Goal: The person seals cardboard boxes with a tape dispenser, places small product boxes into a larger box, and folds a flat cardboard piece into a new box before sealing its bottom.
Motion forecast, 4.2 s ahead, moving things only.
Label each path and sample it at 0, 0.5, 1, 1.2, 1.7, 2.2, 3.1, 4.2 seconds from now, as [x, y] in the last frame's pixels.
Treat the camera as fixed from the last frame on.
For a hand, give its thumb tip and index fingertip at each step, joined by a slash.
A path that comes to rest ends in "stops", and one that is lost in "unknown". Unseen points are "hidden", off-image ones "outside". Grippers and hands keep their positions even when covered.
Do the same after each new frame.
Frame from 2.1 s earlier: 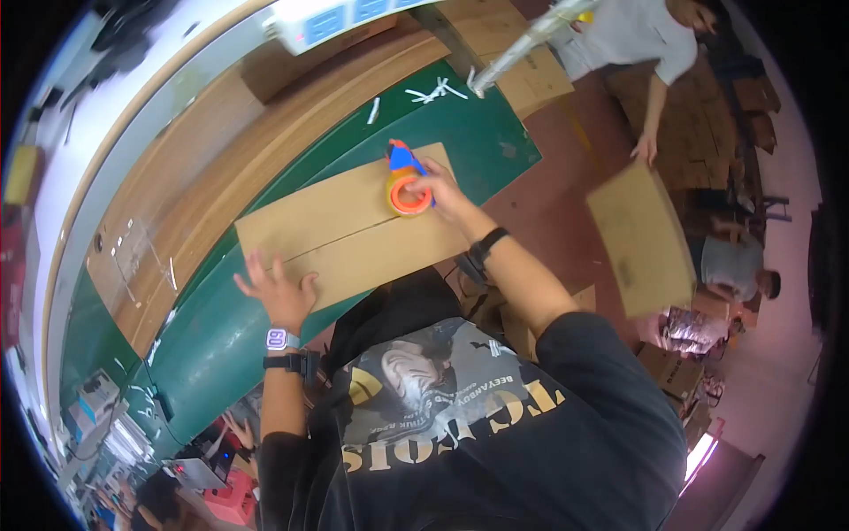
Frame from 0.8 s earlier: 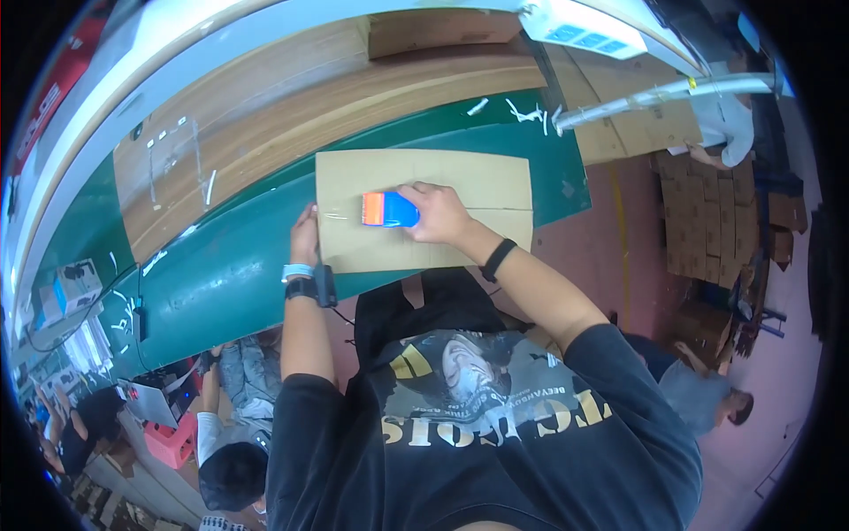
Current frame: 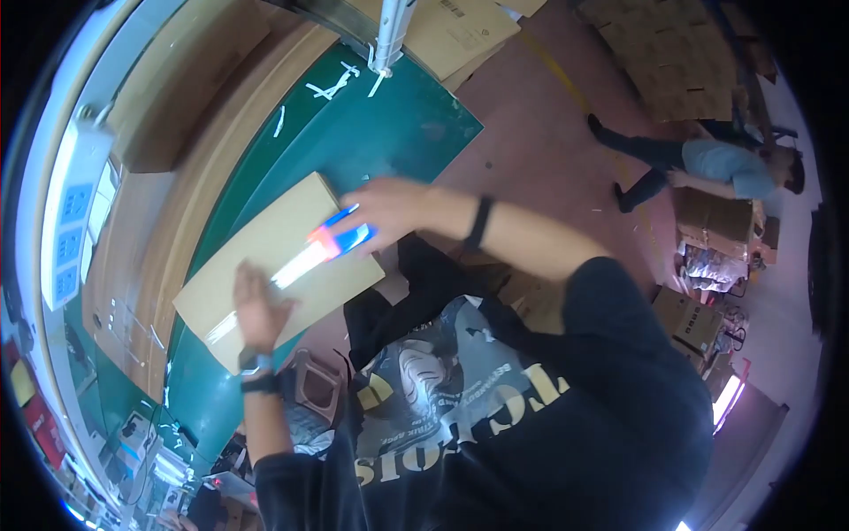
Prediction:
blue and orange tape dispenser: [342, 235] [382, 207] [326, 157] [322, 186] [411, 298] [443, 276] [339, 154] [388, 176]
closed cardboard box: [279, 272] [288, 259] [286, 259] [279, 277] [290, 284] [270, 282] [307, 265] [327, 246]
left hand: [289, 304]/[255, 267] [333, 275]/[344, 230] [352, 281]/[364, 237] [349, 299]/[343, 248] [361, 282]/[361, 241] [381, 251]/[375, 242] [297, 217]/[252, 248] [390, 183]/[377, 155]
right hand: [360, 259]/[330, 239] [362, 237]/[364, 233] [323, 153]/[325, 139] [303, 176]/[309, 160] [407, 302]/[412, 281] [440, 274]/[440, 256] [347, 151]/[321, 130] [409, 182]/[397, 170]

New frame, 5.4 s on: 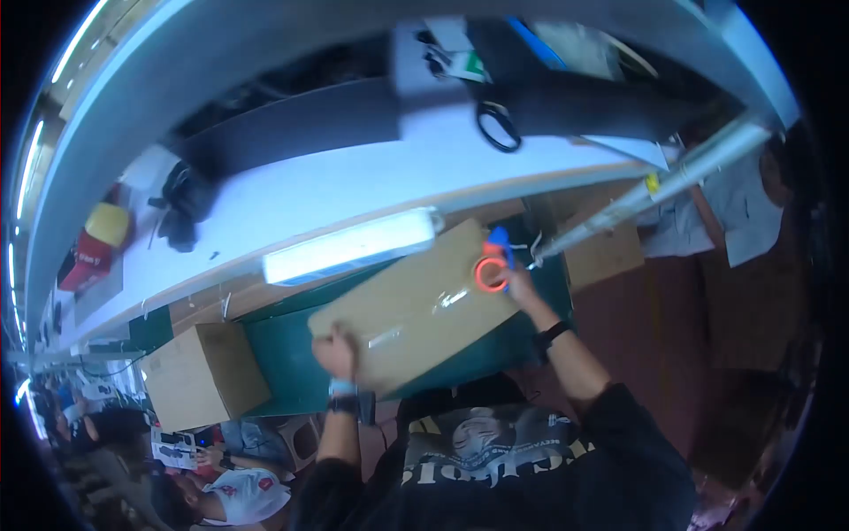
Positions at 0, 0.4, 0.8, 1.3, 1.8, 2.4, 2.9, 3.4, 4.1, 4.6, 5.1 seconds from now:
blue and orange tape dispenser: [494, 263] [534, 198] [489, 281] [436, 351] [471, 370] [473, 333] [491, 326] [467, 350] [388, 397] [413, 394] [480, 330]
closed cardboard box: [414, 305] [458, 233] [414, 221] stops
empty open cardboard box: [549, 520] [549, 520] [549, 520] [548, 519] outside [391, 497] [365, 501] [344, 530] [330, 516] stops
left hand: [332, 324]/[328, 333] [397, 245]/[379, 236] [495, 479]/[496, 483] [556, 502]/[561, 509] outside [389, 511]/[389, 518] [356, 487]/[356, 490] [334, 513]/[326, 515] [449, 518]/[457, 507] [425, 487]/[420, 488] [391, 463]/[387, 463]
right hand: [494, 273]/[490, 260] [528, 184]/[524, 184] [495, 285]/[487, 277] [442, 351]/[433, 351] [477, 369]/[464, 367] [481, 330]/[472, 322] [499, 323]/[489, 317] [465, 350]/[456, 344] [390, 401]/[380, 391] [415, 398]/[407, 381] [486, 336]/[479, 324]

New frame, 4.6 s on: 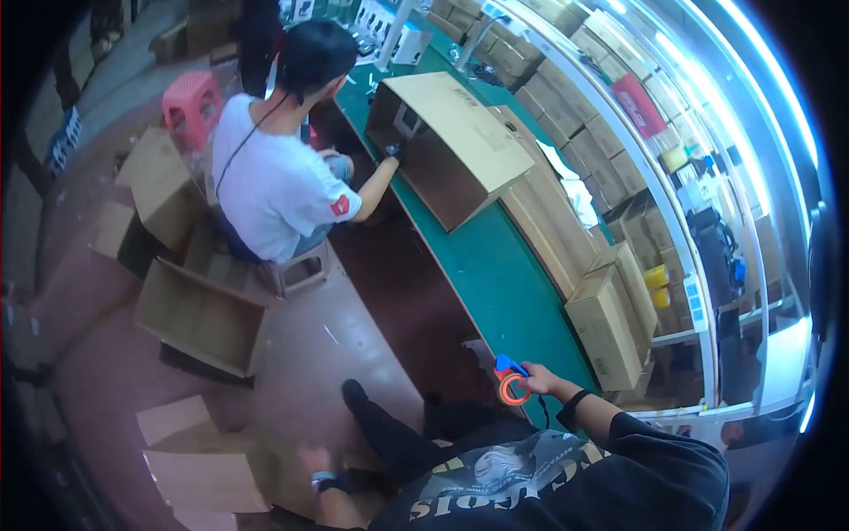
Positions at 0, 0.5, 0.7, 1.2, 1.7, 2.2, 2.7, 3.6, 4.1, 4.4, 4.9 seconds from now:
blue and orange tape dispenser: [511, 381] [541, 409] [539, 423] [525, 378] [522, 370] [521, 366] [519, 364] [522, 360] stops
left hand: [320, 442]/[308, 436] [400, 395]/[387, 390] [447, 394]/[436, 383] [469, 309]/[469, 298] [458, 314]/[468, 267] stops
right hand: [516, 384]/[517, 371] [542, 415]/[541, 406] [538, 433]/[537, 425] [528, 382]/[524, 374] [525, 365]/[511, 366] [528, 357]/[512, 363] [513, 357]/[513, 360] stops

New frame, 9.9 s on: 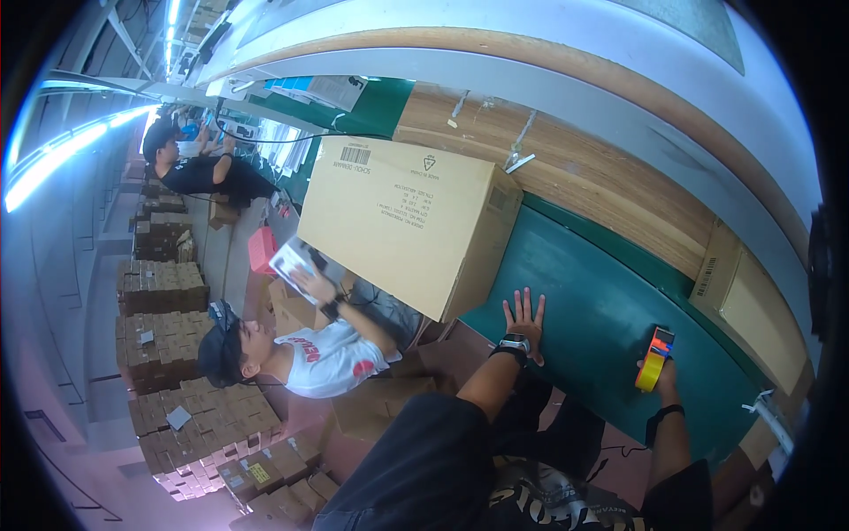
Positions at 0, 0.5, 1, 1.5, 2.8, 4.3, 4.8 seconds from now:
blue and orange tape dispenser: [654, 360] [655, 350] [646, 354] [671, 363] [613, 395] [677, 427] [631, 396]
empty open cardboard box: hidden hidden hidden [506, 424] [467, 422] [397, 413] [397, 413]
right hand: [638, 362]/[647, 361] [643, 352]/[646, 352] [642, 364]/[643, 359] [670, 373]/[676, 370] [609, 405]/[630, 398] [674, 434]/[677, 431] [639, 402]/[635, 389]

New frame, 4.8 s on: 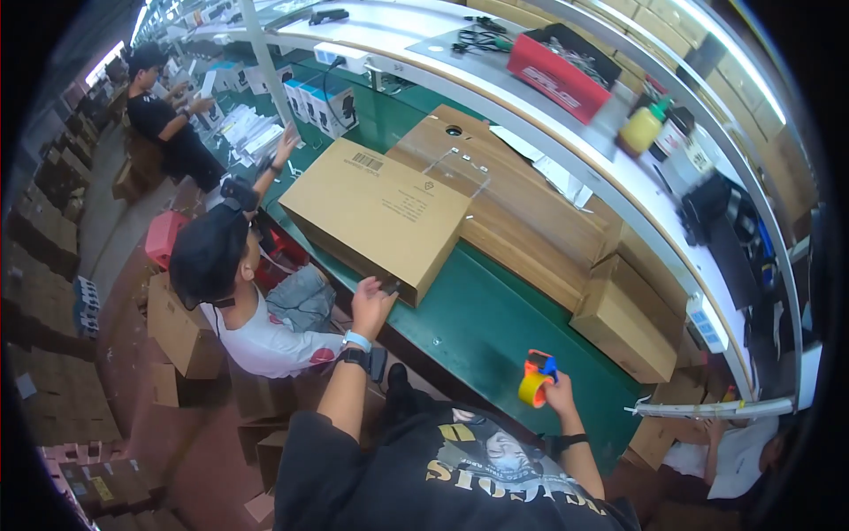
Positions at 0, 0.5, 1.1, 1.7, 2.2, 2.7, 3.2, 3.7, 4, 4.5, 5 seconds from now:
blue and orange tape dispenser: [537, 377] [533, 387] [533, 439] [527, 413] [525, 419] [524, 421] [527, 418] [529, 429] [516, 395] [424, 314] [558, 407]
cardboard box with product boxes: [375, 219] [378, 214] [378, 216] [373, 213] [374, 214] [372, 214] [374, 213] [373, 212] [375, 214] [384, 217] [502, 335]
left hand: [385, 290]/[375, 280] [417, 276]/[391, 260] [400, 275]/[374, 260] [393, 278]/[379, 256] [390, 281]/[381, 255] [388, 282]/[381, 255] [389, 281]/[383, 253] [390, 286]/[370, 269] [377, 260]/[380, 257] [399, 237]/[408, 246] [546, 311]/[535, 323]
right hand: [545, 380]/[540, 372] [533, 393]/[532, 382] [529, 447]/[530, 445] [531, 415]/[535, 412] [526, 426]/[530, 422] [526, 428]/[532, 426] [525, 426]/[530, 420] [524, 433]/[529, 427] [512, 403]/[527, 389] [429, 329]/[428, 295] [569, 410]/[566, 396]

